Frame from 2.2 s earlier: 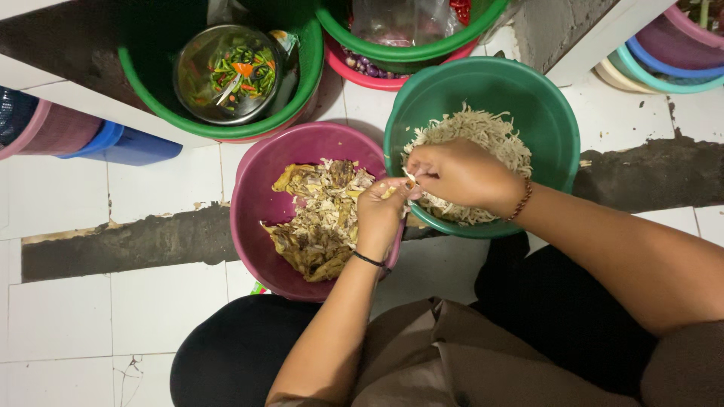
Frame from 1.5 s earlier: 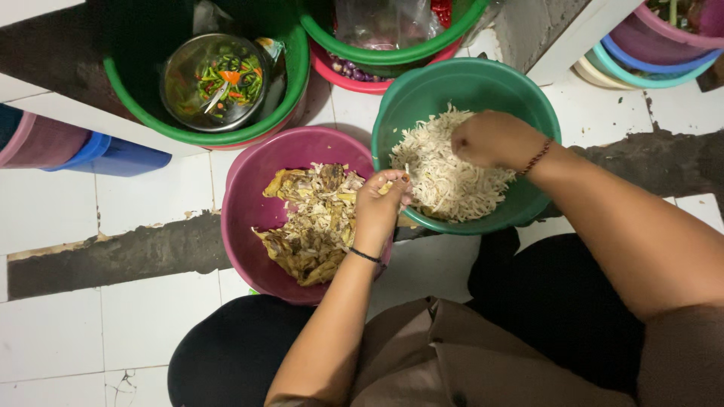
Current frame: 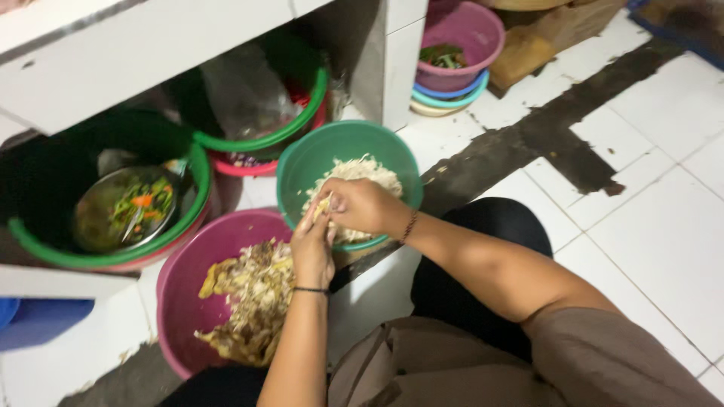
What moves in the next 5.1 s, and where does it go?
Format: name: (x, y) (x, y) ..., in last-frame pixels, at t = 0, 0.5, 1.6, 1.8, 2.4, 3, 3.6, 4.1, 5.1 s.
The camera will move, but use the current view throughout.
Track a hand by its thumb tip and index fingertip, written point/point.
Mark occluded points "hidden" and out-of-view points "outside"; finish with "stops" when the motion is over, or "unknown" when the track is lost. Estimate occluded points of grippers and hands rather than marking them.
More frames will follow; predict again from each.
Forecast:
piece of cooked chicken: (324, 206) (323, 201) (332, 177) (326, 205) (318, 220) stops
left hand: (325, 215)/(321, 198) (321, 210)/(322, 201) (327, 220)/(331, 208) (328, 217)/(330, 207) (326, 224)/(324, 217) (326, 228)/(324, 221) (330, 230)/(327, 226) (326, 229)/(325, 226) (327, 230)/(321, 220)
right hand: (330, 216)/(321, 197) (332, 209)/(328, 189) (339, 185)/(339, 166) (332, 210)/(337, 199) (337, 211)/(332, 202) (332, 217)/(328, 210) (334, 219)/(330, 213) (335, 217)/(330, 213) (331, 222)/(328, 214)

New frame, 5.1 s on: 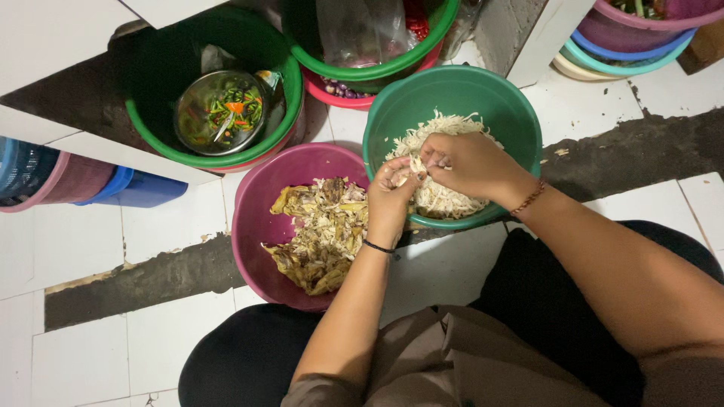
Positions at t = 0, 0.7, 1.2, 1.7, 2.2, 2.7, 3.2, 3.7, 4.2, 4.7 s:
left hand: (420, 177)/(417, 164) (417, 174)/(419, 168) (418, 176)/(417, 169) (420, 177)/(419, 171) stops
right hand: (431, 170)/(429, 160) (430, 172)/(429, 160) (430, 176)/(426, 164) (432, 176)/(432, 165) (459, 159)/(456, 155) (436, 171)/(433, 164) (436, 176)/(433, 168) (459, 155)/(456, 148) (437, 178)/(432, 169) (461, 157)/(457, 155)

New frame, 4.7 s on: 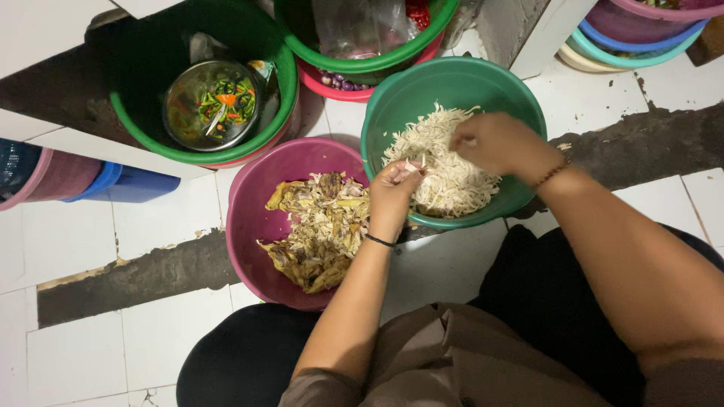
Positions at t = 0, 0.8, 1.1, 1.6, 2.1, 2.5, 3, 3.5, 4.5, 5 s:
piece of cooked chicken: (412, 167) (420, 166) (425, 166) (425, 169) (428, 166) (427, 167) (424, 168) (426, 171) (412, 172) (415, 171)
left hand: (422, 174)/(421, 167) (421, 174)/(423, 170) (422, 175)/(422, 168) (424, 176)/(428, 173) (425, 175)/(426, 170) (425, 174)/(426, 169) (422, 171)/(426, 170) (423, 174)/(424, 169) (415, 180)/(410, 149) (421, 179)/(414, 154)
right hand: (458, 151)/(454, 148) (430, 167)/(428, 156) (444, 161)/(442, 148) (434, 171)/(433, 165) (444, 161)/(443, 147) (435, 167)/(434, 154) (433, 171)/(433, 162) (438, 171)/(431, 163) (439, 175)/(437, 167) (425, 179)/(422, 161)

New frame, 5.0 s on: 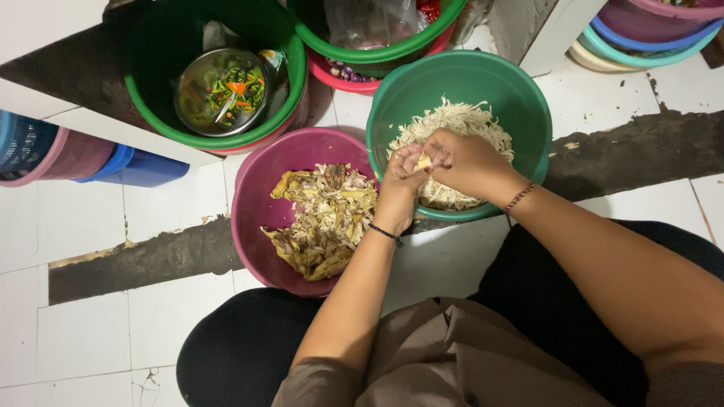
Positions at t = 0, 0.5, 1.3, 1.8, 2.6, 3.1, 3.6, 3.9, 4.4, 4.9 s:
piece of cooked chicken: (423, 163) (425, 160) (419, 165) (421, 165) (429, 169) (429, 156) (408, 154) (426, 157) (423, 165) (423, 166)
left hand: (429, 172)/(423, 147) (428, 171)/(428, 151) (428, 167)/(429, 157) (427, 165)/(427, 158) (428, 170)/(438, 154) (426, 169)/(419, 142) (406, 162)/(403, 140) (428, 166)/(429, 153) (427, 168)/(428, 160) (427, 169)/(428, 161)
right hand: (434, 171)/(431, 152) (443, 160)/(441, 141) (437, 165)/(433, 148) (438, 164)/(431, 143) (440, 167)/(439, 148) (441, 166)/(438, 148) (455, 141)/(459, 125) (446, 161)/(443, 148) (442, 163)/(440, 149) (442, 160)/(438, 143)

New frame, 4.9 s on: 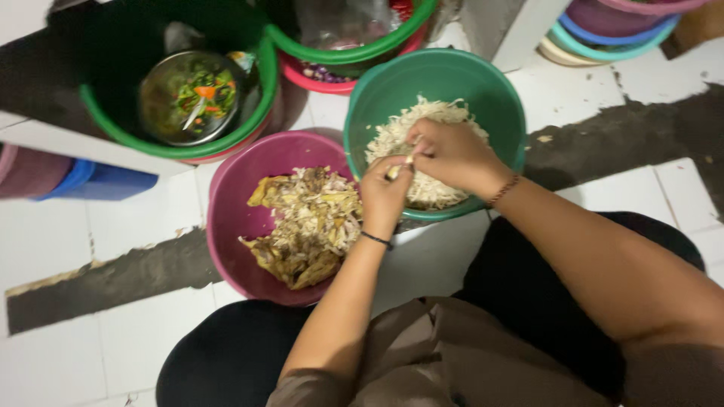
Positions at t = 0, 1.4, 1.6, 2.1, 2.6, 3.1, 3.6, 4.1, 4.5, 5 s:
piece of cooked chicken: (402, 165) (405, 158) (407, 158) (401, 158) (410, 158) (409, 155) (411, 156) (396, 166) (397, 152) (407, 146)
left hand: (406, 168)/(406, 160) (405, 163)/(406, 154) (407, 163)/(407, 155) (404, 161)/(404, 154) (411, 164)/(411, 157) (404, 162)/(407, 154) (405, 162)/(407, 157) (410, 163)/(411, 159) (400, 162)/(395, 145) (395, 158)/(398, 147)
right hand: (419, 159)/(415, 142) (436, 144)/(433, 139) (418, 160)/(415, 147) (445, 136)/(446, 124) (420, 156)/(421, 143) (432, 148)/(423, 142) (416, 157)/(416, 146) (445, 131)/(441, 132) (412, 153)/(410, 141) (418, 146)/(414, 129)

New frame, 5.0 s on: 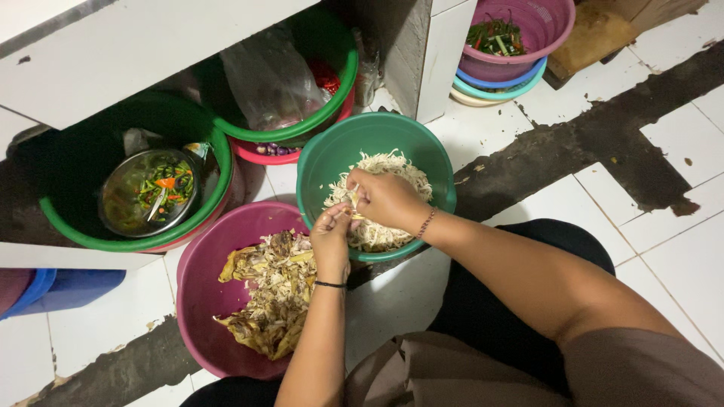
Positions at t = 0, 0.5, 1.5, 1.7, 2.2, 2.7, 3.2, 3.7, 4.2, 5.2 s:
left hand: (346, 212)/(347, 202) (350, 212)/(348, 203) (357, 215)/(355, 208) (360, 216)/(358, 208) (357, 217)/(356, 210) (361, 217)/(360, 211) (357, 218)/(356, 211) (354, 216)/(353, 208) (362, 215)/(361, 209) (356, 218)/(354, 208)
right hand: (360, 200)/(353, 186) (358, 205)/(349, 190) (375, 188)/(374, 180) (378, 198)/(375, 191) (375, 197)/(373, 187) (365, 214)/(362, 204) (379, 193)/(378, 194) (374, 195)/(373, 185) (367, 212)/(366, 201) (383, 188)/(380, 181)

